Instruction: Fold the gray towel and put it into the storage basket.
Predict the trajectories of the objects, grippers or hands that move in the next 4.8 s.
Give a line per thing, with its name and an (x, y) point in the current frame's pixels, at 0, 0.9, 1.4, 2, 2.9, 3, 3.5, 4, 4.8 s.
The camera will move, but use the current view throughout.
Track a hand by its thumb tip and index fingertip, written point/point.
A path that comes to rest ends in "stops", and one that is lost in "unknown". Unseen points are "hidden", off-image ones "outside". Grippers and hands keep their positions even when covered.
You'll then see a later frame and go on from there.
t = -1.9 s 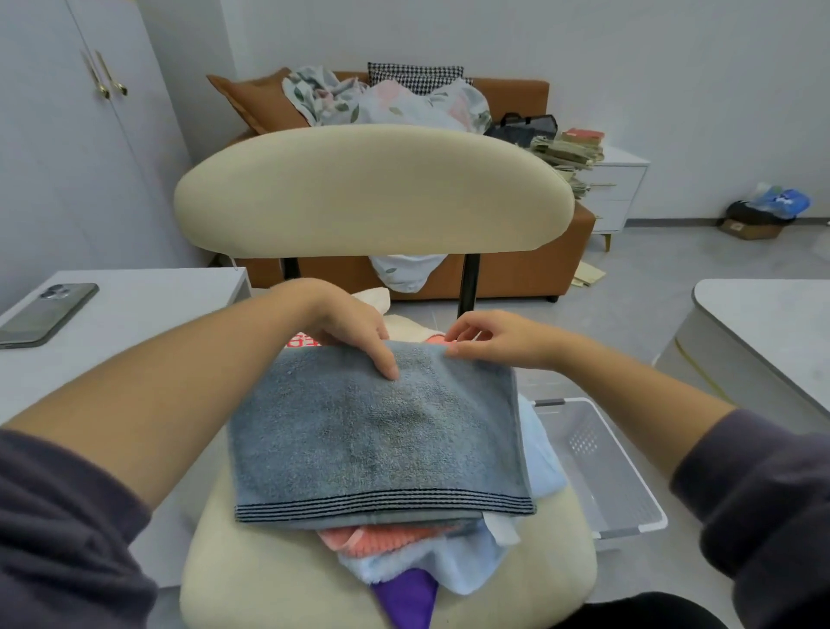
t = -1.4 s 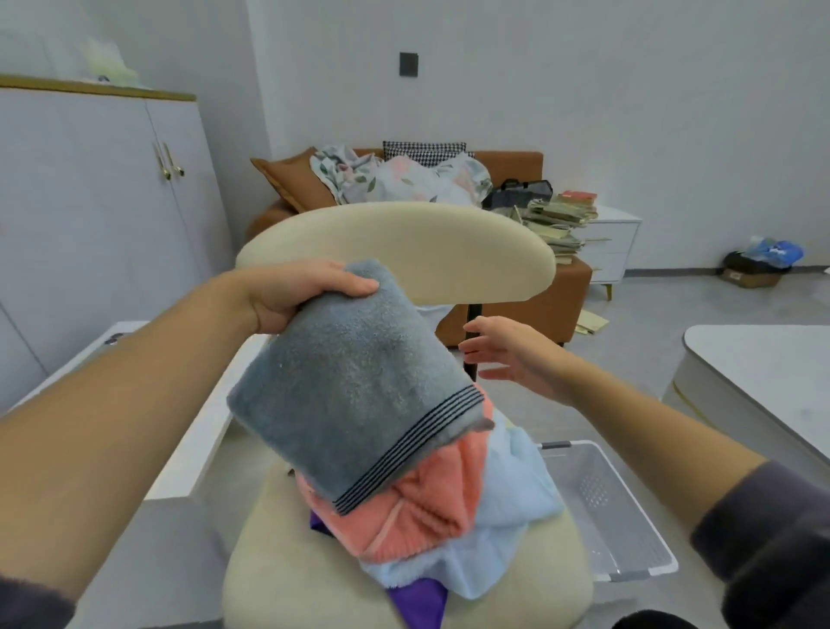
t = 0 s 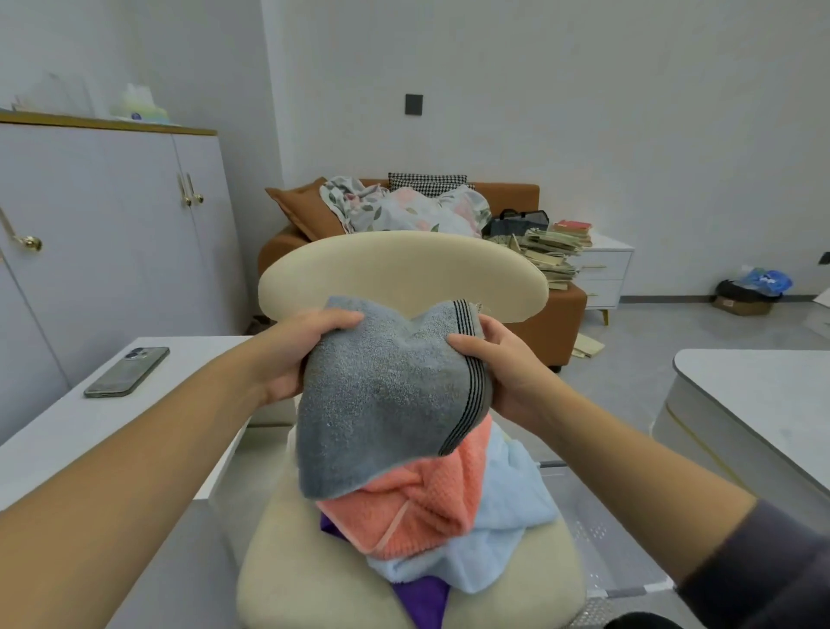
gray towel with dark stripes: (389, 393) (404, 415) (404, 450) (400, 453) (398, 448) (395, 448) (396, 452) (395, 453) (402, 416)
left hand: (366, 318)/(385, 322) (368, 368)/(371, 370) (364, 461)/(368, 455) (328, 493)/(326, 484) (327, 539)/(317, 495) (323, 538)/(315, 502) (319, 565)/(340, 531) (322, 534)/(346, 491) (348, 414)/(341, 446)
right hand: (442, 341)/(447, 316) (439, 365)/(453, 363) (449, 452)/(443, 454) (475, 491)/(469, 443) (462, 523)/(448, 476) (463, 522)/(448, 475) (484, 526)/(455, 472) (459, 534)/(437, 509) (454, 413)/(451, 420)

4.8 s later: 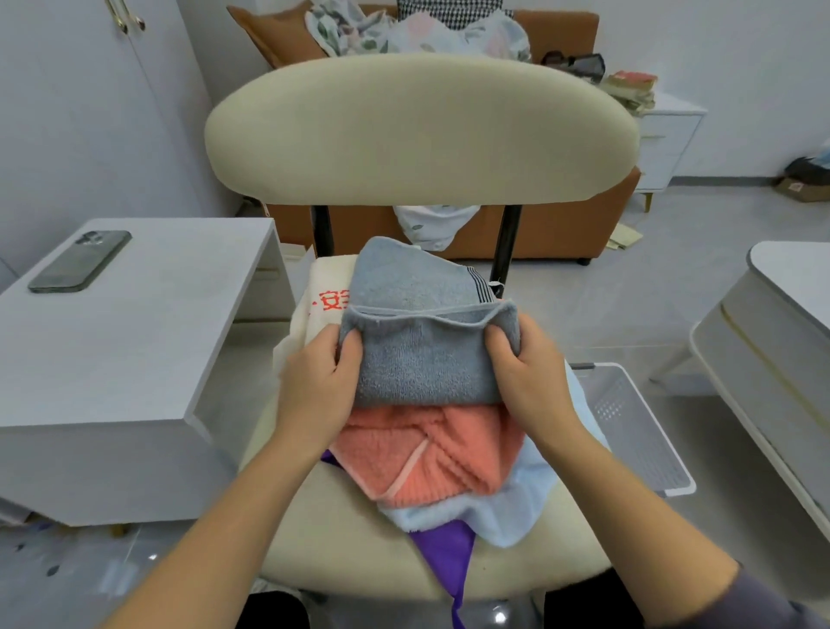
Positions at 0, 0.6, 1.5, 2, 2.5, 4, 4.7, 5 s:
gray towel with dark stripes: (421, 329) (422, 332) (425, 336) (427, 328) (428, 330) (536, 364) (607, 302) (584, 288)
left hand: (348, 326)/(340, 367) (347, 324)/(348, 355) (404, 244)/(397, 259) (398, 243)/(399, 229) (352, 275)/(351, 261) (517, 307)/(503, 311) (552, 295)/(602, 256) (526, 275)/(584, 242)
right hand: (492, 326)/(487, 336) (495, 322)/(496, 348) (457, 266)/(470, 286) (469, 254)/(472, 248) (489, 275)/(474, 227) (715, 340)/(605, 268) (691, 317)/(696, 294) (672, 313)/(677, 276)

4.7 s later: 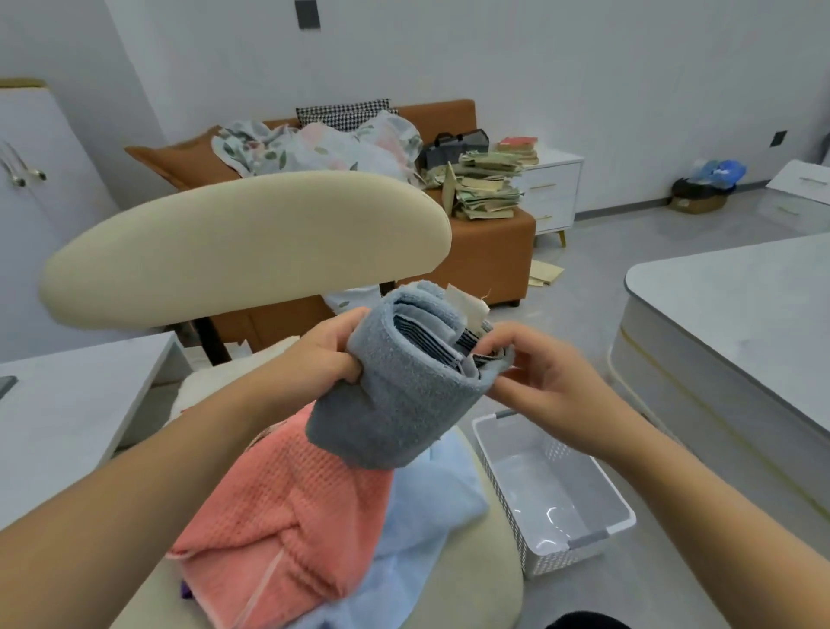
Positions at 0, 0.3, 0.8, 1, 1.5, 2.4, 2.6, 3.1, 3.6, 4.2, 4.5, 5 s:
gray towel with dark stripes: (402, 379) (369, 373) (254, 416) (177, 408) (215, 423) (229, 416) (234, 417) (204, 434) (188, 466) (241, 433) (254, 428) (252, 427)
left hand: (352, 382)/(404, 333) (329, 368)/(360, 332) (250, 404)/(234, 323) (181, 424)/(114, 360) (280, 483)/(280, 413) (214, 317)/(228, 312) (219, 313)/(230, 308) (153, 475)/(139, 396) (116, 519)/(125, 502) (187, 428)/(207, 447) (181, 427)/(193, 443) (166, 512)/(205, 454)
right hand: (473, 379)/(468, 359) (444, 382)/(441, 348) (293, 390)/(293, 295) (260, 417)/(216, 348) (293, 423)/(304, 367) (252, 424)/(270, 376) (223, 464)/(254, 412) (243, 471)/(232, 452) (270, 517)/(232, 496) (294, 398)/(309, 440) (321, 393)/(322, 420) (355, 443)/(292, 423)

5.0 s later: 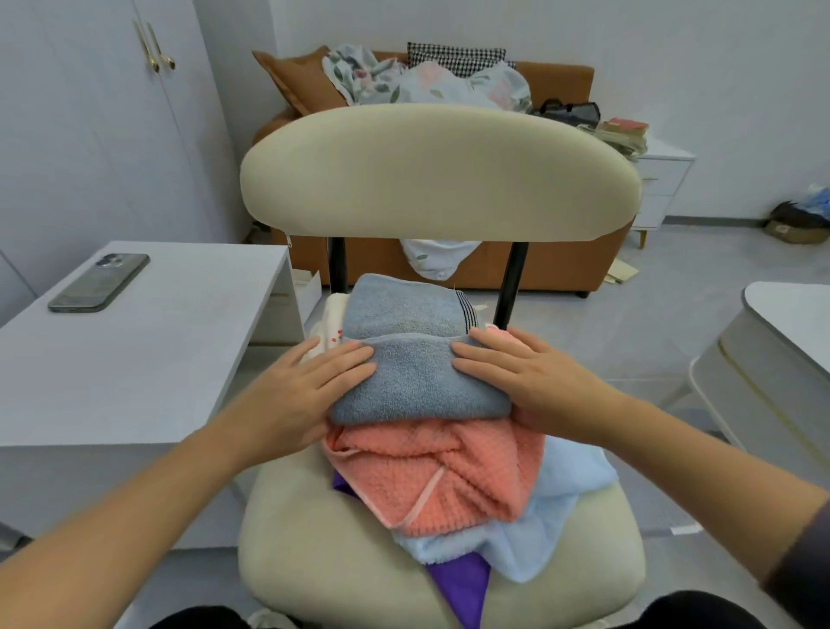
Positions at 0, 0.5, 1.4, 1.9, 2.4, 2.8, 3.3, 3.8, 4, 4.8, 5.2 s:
gray towel with dark stripes: (415, 353) (414, 337) (441, 369) (430, 366) (454, 352) (664, 344) (696, 393) (657, 408) (660, 416) (708, 443) (681, 477)
white plastic storage basket: (642, 490) (642, 490) (642, 490) (642, 490) (642, 490) (642, 490) (642, 490) (664, 480) (655, 482) (671, 545) (671, 545)
left hand: (333, 411)/(367, 368) (367, 369)/(377, 328) (371, 341)/(371, 335) (365, 332)/(345, 350) (425, 314)/(425, 315) (612, 282)/(625, 289) (659, 352)/(660, 342) (628, 377)/(628, 365) (630, 385)/(629, 373) (668, 419)/(675, 419) (641, 472)/(636, 466)
right hand: (506, 391)/(457, 358) (467, 379)/(456, 333) (509, 346)/(496, 343) (493, 336)/(493, 363) (506, 334)/(509, 344) (765, 364)/(647, 352) (718, 407)/(711, 395) (672, 545)/(643, 522) (675, 551)/(644, 524) (693, 515)/(665, 509) (714, 469)/(678, 470)

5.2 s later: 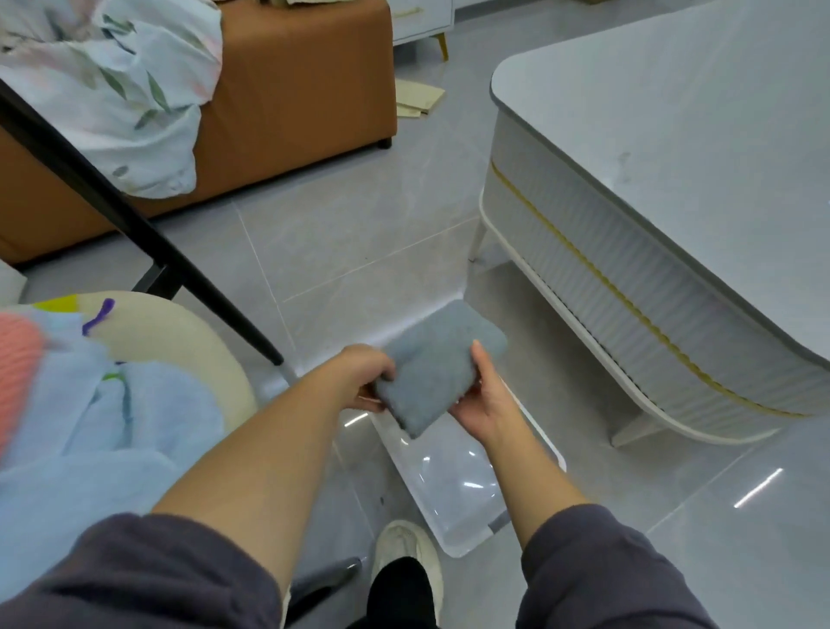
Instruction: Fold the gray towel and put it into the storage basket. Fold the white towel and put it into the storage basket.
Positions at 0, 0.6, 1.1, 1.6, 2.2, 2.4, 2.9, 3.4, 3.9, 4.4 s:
gray towel with dark stripes: (434, 363) (431, 395) (427, 393) (417, 397) (419, 410) (419, 410) (419, 410) (419, 410) (419, 410) hidden
left hand: (390, 378)/(391, 370) (386, 394)/(388, 392) (415, 428)/(419, 404) (406, 450)/(421, 407) (394, 394)/(396, 384) (323, 366)/(323, 347) outside outside outside outside
right hand: (463, 341)/(446, 346) (438, 393)/(440, 389) (448, 393)/(469, 404) (446, 412)/(428, 379) (447, 382)/(437, 346) (382, 359)/(363, 321) outside outside outside outside

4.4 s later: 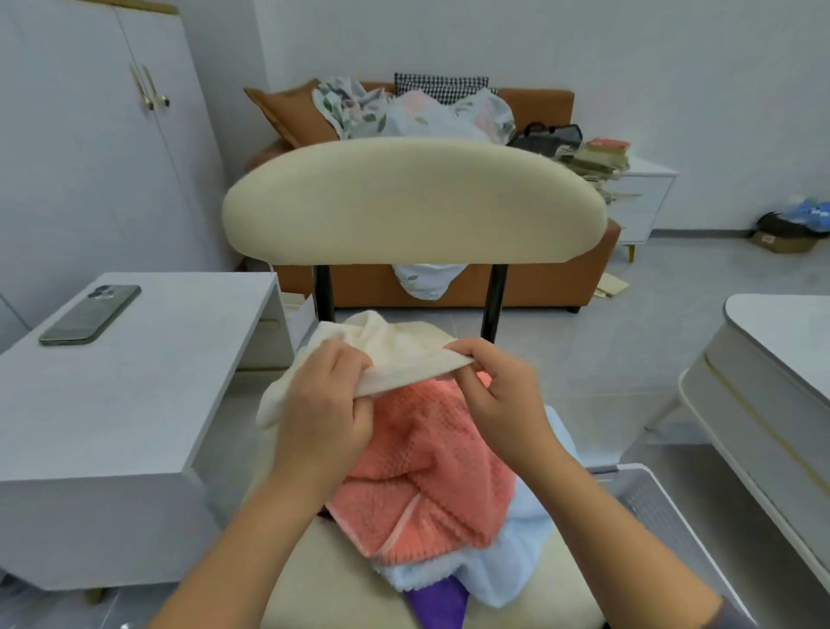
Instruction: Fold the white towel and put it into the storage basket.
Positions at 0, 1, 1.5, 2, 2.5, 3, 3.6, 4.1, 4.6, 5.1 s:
white towel with red lettering: (376, 353) (405, 178) outside outside (452, 130) (431, 330) (427, 440) (422, 428) (427, 436) (427, 440)
left hand: (359, 391)/(368, 375) outside unknown
right hand: (454, 359)/(434, 361) outside unknown

